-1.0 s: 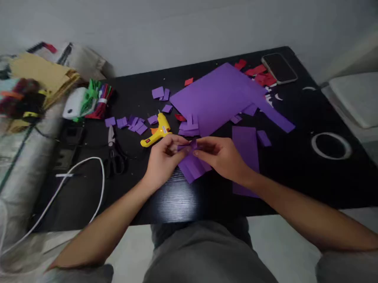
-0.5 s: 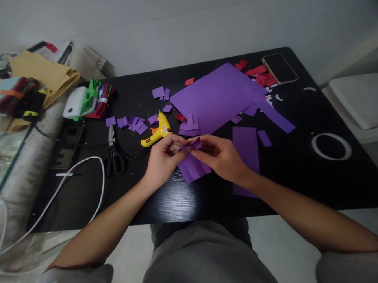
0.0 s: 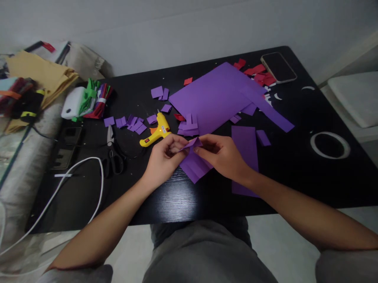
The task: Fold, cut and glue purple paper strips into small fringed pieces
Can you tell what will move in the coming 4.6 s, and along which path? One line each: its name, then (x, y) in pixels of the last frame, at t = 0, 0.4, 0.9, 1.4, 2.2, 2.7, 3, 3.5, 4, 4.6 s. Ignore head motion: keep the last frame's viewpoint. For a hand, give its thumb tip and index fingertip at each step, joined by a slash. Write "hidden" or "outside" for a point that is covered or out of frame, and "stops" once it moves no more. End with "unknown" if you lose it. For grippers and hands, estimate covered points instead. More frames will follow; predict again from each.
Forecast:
creased purple paper strip: (194, 160) (192, 157) (195, 156) (200, 159) (198, 157) (197, 155) (193, 149) (190, 147) (192, 144) (192, 144)

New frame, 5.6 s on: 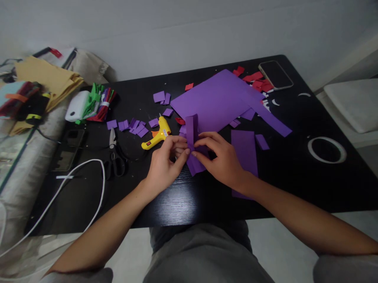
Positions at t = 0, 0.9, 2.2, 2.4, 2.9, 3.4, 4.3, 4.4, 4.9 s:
creased purple paper strip: (193, 146) (195, 147) (191, 147) (190, 147) (191, 156) (189, 156) (191, 158) (191, 158) (197, 154)
left hand: (190, 151)/(185, 143) (192, 153)/(187, 144) (191, 150)/(182, 149) (187, 147)/(181, 148) (187, 150)/(183, 152) (185, 149)/(188, 148) (186, 153)/(185, 154) (186, 152)/(185, 154) (192, 155)/(189, 151)
right hand: (195, 151)/(194, 149) (197, 151)/(198, 153) (197, 153)/(189, 152) (195, 155)/(194, 149) (191, 154)/(190, 143) (192, 155)/(189, 146) (192, 153)/(187, 145) (192, 154)/(188, 146) (192, 149)/(190, 147)

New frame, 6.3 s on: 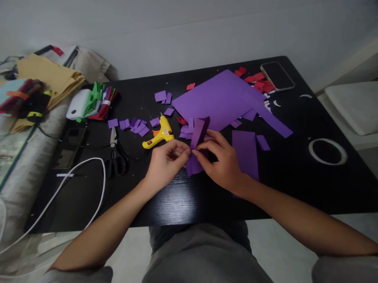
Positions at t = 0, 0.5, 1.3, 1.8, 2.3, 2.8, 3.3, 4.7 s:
creased purple paper strip: (196, 148) (196, 148) (193, 149) (191, 152) (193, 157) stops
left hand: (192, 151)/(189, 152) (191, 149)/(190, 152) (191, 148)/(187, 143) (188, 146)/(183, 149) (189, 151)/(182, 153) (189, 150)/(184, 149) (186, 150)/(189, 144) (186, 152)/(188, 143)
right hand: (196, 150)/(196, 152) (196, 150)/(195, 152) (198, 151)/(189, 150) (195, 155)/(201, 139) (192, 149)/(191, 145) stops

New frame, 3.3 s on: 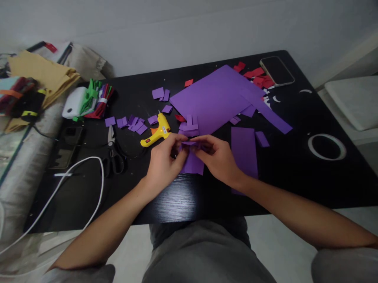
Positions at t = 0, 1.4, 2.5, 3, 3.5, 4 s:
right hand: (192, 150)/(190, 142) (190, 149)/(190, 143) (190, 150)/(191, 142) (192, 142)/(194, 141) (194, 143)/(196, 138) (204, 146)/(195, 135)

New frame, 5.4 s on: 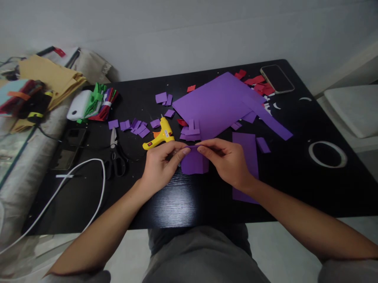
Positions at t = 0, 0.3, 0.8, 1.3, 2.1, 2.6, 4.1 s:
creased purple paper strip: (194, 159) (194, 161) (195, 165) (197, 164) (194, 164) (197, 164) (191, 150)
left hand: (188, 150)/(188, 151) (189, 150)/(190, 150) (191, 152)/(192, 153) (190, 152)/(190, 154) (188, 149)/(187, 153) (190, 151)/(191, 153) (185, 144)/(183, 139)
right hand: (197, 148)/(195, 146) (195, 150)/(193, 148) (194, 152)/(193, 151) (196, 150)/(196, 149) (192, 150)/(193, 151) (192, 151)/(194, 149) (198, 143)/(202, 139)

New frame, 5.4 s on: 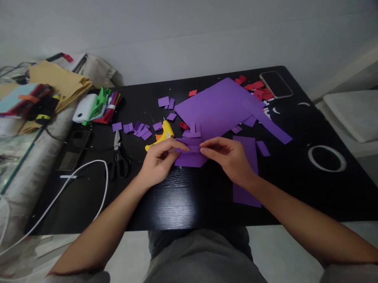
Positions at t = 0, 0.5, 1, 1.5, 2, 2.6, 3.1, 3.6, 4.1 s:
left hand: (180, 150)/(187, 153) (192, 152)/(184, 139) (192, 154)/(187, 145) (190, 154)/(189, 153) (190, 153)/(189, 153) (189, 152)/(186, 158) (190, 152)/(184, 155) (188, 150)/(181, 156) (190, 152)/(185, 154)
right hand: (199, 150)/(200, 147) (198, 152)/(206, 141) (195, 153)/(198, 150) (196, 153)/(197, 151) (194, 155)/(196, 153) (194, 155)/(198, 153) (196, 152)/(197, 150) stops

